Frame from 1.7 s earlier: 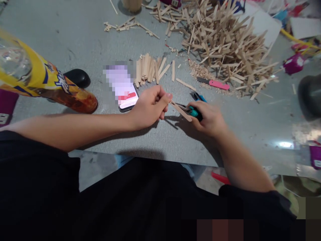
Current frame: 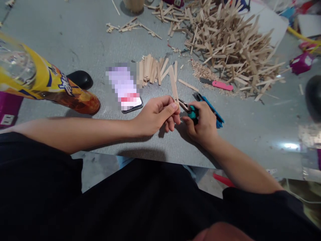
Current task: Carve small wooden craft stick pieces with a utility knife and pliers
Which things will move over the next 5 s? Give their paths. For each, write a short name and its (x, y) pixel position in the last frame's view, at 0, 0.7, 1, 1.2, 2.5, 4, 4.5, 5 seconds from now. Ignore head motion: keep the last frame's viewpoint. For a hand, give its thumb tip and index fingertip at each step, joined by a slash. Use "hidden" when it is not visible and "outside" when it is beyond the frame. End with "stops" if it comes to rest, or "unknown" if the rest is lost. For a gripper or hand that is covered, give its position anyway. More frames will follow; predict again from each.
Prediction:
teal-handled needle-nose pliers: (191, 112) (196, 118) (197, 114) (198, 114) (208, 101) (208, 98) (195, 106) (195, 106)
slotted wooden craft stick: (174, 86) (174, 102) (171, 98) (172, 99) (177, 94) (172, 98) (173, 86) (175, 88)
left hand: (191, 102)/(176, 114) (179, 86)/(168, 97) (180, 84)/(163, 96) (181, 84)/(163, 96) (182, 94)/(166, 103) (172, 105)/(162, 111) (176, 90)/(161, 98) (178, 92)/(162, 99)
right hand: (181, 118)/(185, 107) (185, 120)/(184, 117) (187, 116)/(187, 112) (188, 117)/(188, 113) (197, 106)/(202, 96) (198, 102)/(201, 94) (188, 109)/(190, 98) (187, 109)/(189, 98)

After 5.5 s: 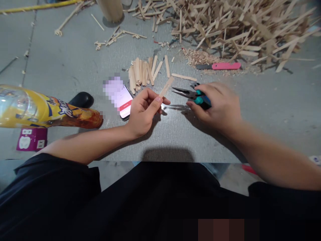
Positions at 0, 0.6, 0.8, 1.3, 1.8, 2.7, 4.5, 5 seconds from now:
teal-handled needle-nose pliers: (197, 97) (194, 101) (195, 102) (194, 103) (194, 103) (195, 100) (226, 80) (249, 82)
slotted wooden craft stick: (165, 90) (170, 94) (170, 95) (170, 95) (170, 95) (166, 95) (168, 102) (174, 111)
left hand: (168, 94)/(157, 104) (172, 99)/(163, 107) (173, 99)/(163, 107) (171, 99)/(163, 106) (172, 100)/(163, 107) (172, 99)/(164, 102) (170, 101)/(165, 106) (174, 111)/(169, 116)
right hand: (188, 103)/(188, 91) (184, 108)/(186, 99) (186, 108)/(187, 100) (184, 110)/(186, 103) (185, 110)/(187, 103) (186, 106)/(187, 102) (205, 86)/(220, 81) (167, 78)/(171, 76)

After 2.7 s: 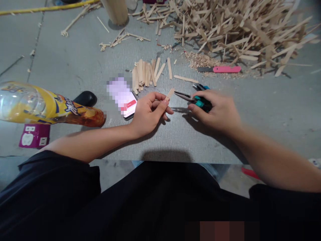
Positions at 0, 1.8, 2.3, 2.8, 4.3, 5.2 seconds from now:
teal-handled needle-nose pliers: (197, 101) (230, 84) (252, 86) stops
slotted wooden craft stick: (169, 96) (171, 104) (177, 113) (171, 113) (167, 105) (168, 92)
short wooden craft stick piece: (170, 68) (170, 68) (170, 68) hidden (177, 100) (209, 84)
left hand: (175, 99)/(167, 103) (172, 102)/(168, 107) (176, 112)/(171, 117) (174, 110)/(170, 116) (173, 102)/(164, 107) (165, 95)/(161, 97)
right hand: (188, 107)/(189, 103) (206, 88)/(221, 84) (169, 79)/(173, 77) unknown

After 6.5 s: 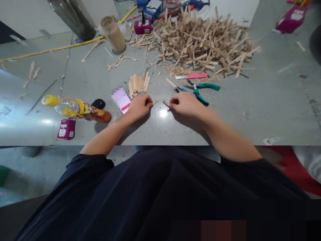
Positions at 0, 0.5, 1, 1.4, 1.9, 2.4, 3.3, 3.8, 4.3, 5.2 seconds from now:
blue utility knife: (181, 90) (182, 91) (181, 92) (181, 97) (159, 105) (181, 111) (172, 107) (168, 106) stops
short wooden craft stick piece: (167, 104) (172, 112) (167, 111) (168, 114) (167, 112) (169, 114) stops
left hand: (151, 104)/(151, 104) (168, 124)/(170, 114) (170, 133)/(171, 117) (169, 139)/(172, 118) (169, 140)/(171, 119) (167, 139)/(173, 119) (168, 139)/(173, 119) (168, 138)/(172, 119) (168, 138)/(172, 118) (168, 141)/(174, 119)
right hand: (170, 105)/(172, 107) (183, 96)/(187, 93) (179, 91)/(186, 87) (178, 87)/(181, 85) (170, 115)/(172, 107) (170, 120)/(182, 110) (170, 114)/(167, 106) (169, 113)/(164, 106) stops

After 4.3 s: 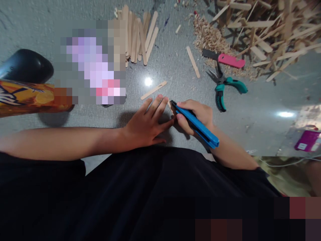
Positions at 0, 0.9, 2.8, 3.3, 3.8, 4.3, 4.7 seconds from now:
blue utility knife: (196, 125) (195, 126) hidden (194, 133) (191, 133) (187, 131) (187, 132)
left hand: (163, 139)/(175, 117) (162, 141)/(176, 117) (158, 141)/(172, 114) (158, 141)/(173, 113) (158, 144)/(180, 113) (158, 144)/(177, 113) (159, 144)/(177, 113)

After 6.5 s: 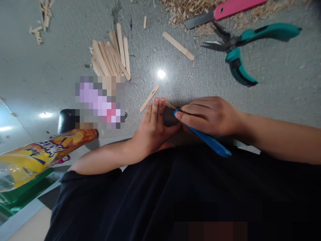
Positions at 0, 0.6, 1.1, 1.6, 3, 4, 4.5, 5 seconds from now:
blue utility knife: (204, 135) (210, 136) (208, 134) (206, 133) (210, 131) (208, 134) (212, 133) (210, 135)
short wooden craft stick piece: (170, 106) (171, 106) (173, 108) (175, 110) (173, 109) (174, 109) (174, 109) (176, 111)
left hand: (171, 144)/(177, 113) (170, 146)/(180, 109) (169, 140)/(180, 118) (166, 119)/(162, 116) (170, 115)/(165, 113) (170, 114)/(168, 114) (169, 114)/(168, 114) (172, 120)/(171, 108)
right hand: (181, 121)/(177, 121) (187, 123)/(184, 124) unknown

